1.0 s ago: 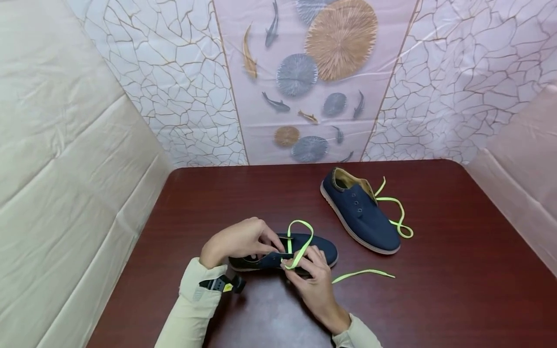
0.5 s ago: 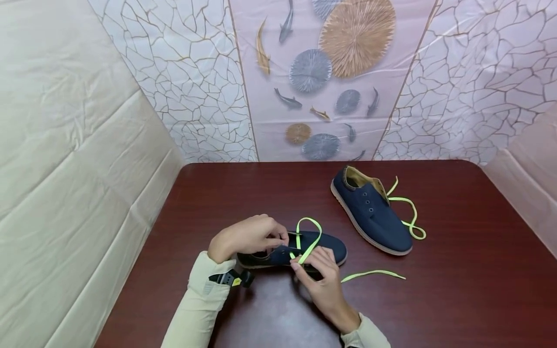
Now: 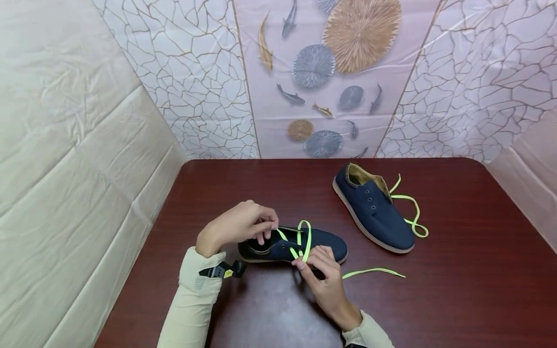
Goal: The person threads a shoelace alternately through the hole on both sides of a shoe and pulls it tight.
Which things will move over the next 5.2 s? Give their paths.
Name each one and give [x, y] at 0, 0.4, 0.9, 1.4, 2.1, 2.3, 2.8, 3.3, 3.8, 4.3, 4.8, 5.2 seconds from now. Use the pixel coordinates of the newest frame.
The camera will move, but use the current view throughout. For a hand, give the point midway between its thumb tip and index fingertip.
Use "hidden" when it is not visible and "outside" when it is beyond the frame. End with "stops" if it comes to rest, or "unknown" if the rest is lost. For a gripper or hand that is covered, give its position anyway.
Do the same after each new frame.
neon green shoelace: [305, 249] [297, 247] [294, 246] [291, 243] [293, 242] stops
left hand: [280, 228] [274, 216] [264, 202] [256, 191] [246, 175] [243, 172] [253, 179] [279, 192] [291, 202] [287, 222] [287, 227] [288, 219]
right hand: [301, 261] [297, 262] [295, 259] [297, 254] [305, 246] [303, 248] [314, 239] [292, 199] [294, 207] [305, 198] [301, 213] [297, 233]

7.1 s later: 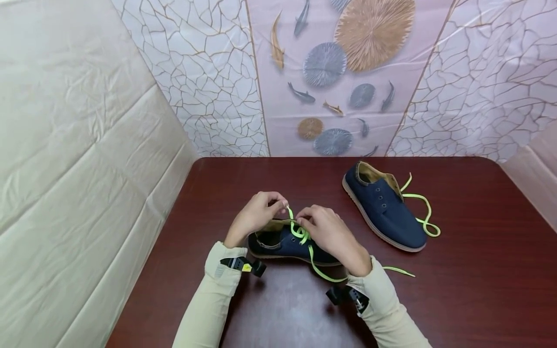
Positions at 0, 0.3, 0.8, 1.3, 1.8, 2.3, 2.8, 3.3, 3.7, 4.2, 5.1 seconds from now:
left hand: [292, 205] [292, 196] [298, 196] [296, 215] [298, 224] [299, 223] [299, 220] [301, 221] [302, 221] [302, 222] [272, 208]
right hand: [302, 220] [301, 214] [298, 213] [299, 211] [305, 205] [311, 198] [316, 190] [317, 187] [317, 187] [313, 188] [316, 193]

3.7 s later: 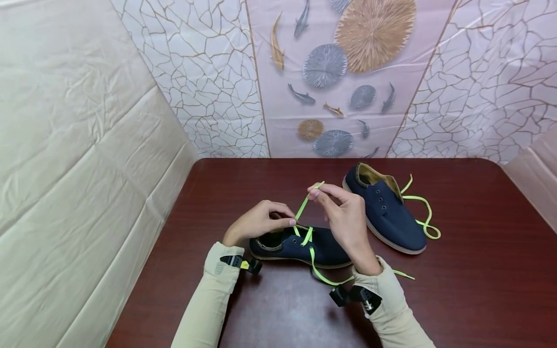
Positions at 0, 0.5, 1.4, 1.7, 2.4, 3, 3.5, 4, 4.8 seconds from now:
neon green shoelace: [308, 237] [307, 237] [308, 238] [308, 238] [309, 238] [309, 239] [313, 247] [332, 243] [310, 225]
left hand: [301, 223] [301, 224] [272, 210] [271, 215] [295, 219] [299, 221] [312, 226] [328, 253] [323, 219]
right hand: [316, 189] [312, 190] [315, 195] [317, 217] [325, 242] [322, 280] [343, 262] [351, 237] [338, 210]

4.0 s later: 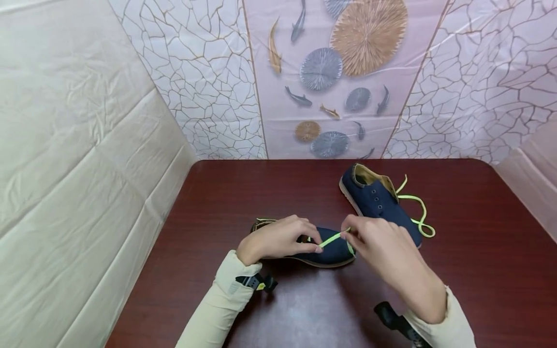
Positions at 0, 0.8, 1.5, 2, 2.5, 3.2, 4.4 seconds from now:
neon green shoelace: [329, 241] [308, 224] [306, 227] [309, 239] stops
left hand: [326, 251] [320, 217] [320, 207] [324, 221] [305, 219] [305, 224] [306, 231]
right hand: [347, 235] [335, 209] [314, 203] [311, 213] [312, 214] [310, 218] [307, 224]

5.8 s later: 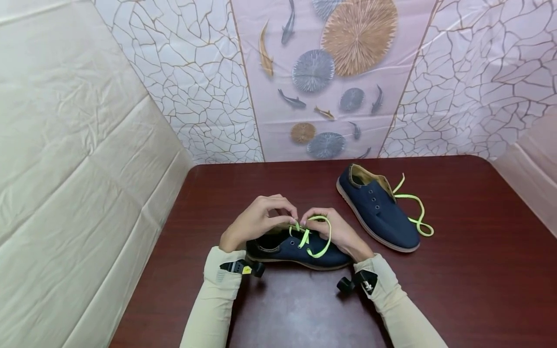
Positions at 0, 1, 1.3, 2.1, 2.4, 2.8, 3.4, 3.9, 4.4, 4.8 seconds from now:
neon green shoelace: [306, 237] [300, 229] [299, 229] [287, 228] [294, 225] [299, 228] [297, 227] [296, 228] [292, 224] [296, 227]
left hand: [301, 219] [277, 194] [268, 185] [285, 195] [291, 203] [303, 217] [297, 216] [294, 235] [295, 242] [299, 231]
right hand: [306, 223] [307, 222] [307, 220] [298, 221] [298, 199] [303, 206] [300, 211] [296, 221] [293, 234] [297, 235]

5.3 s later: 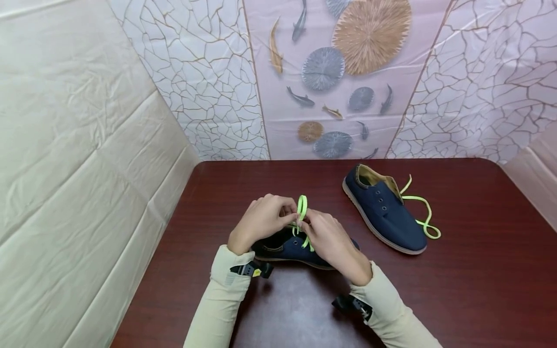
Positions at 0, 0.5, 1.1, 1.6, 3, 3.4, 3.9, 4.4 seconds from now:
neon green shoelace: [301, 220] [300, 226] [306, 228] [306, 227] [307, 231] [305, 234] stops
left hand: [302, 217] [296, 245] [299, 241] [298, 240] [304, 234] [300, 229] [295, 225] [294, 227]
right hand: [303, 223] [305, 232] [313, 233] [309, 235] [312, 227] [304, 226] [305, 219] [301, 230]

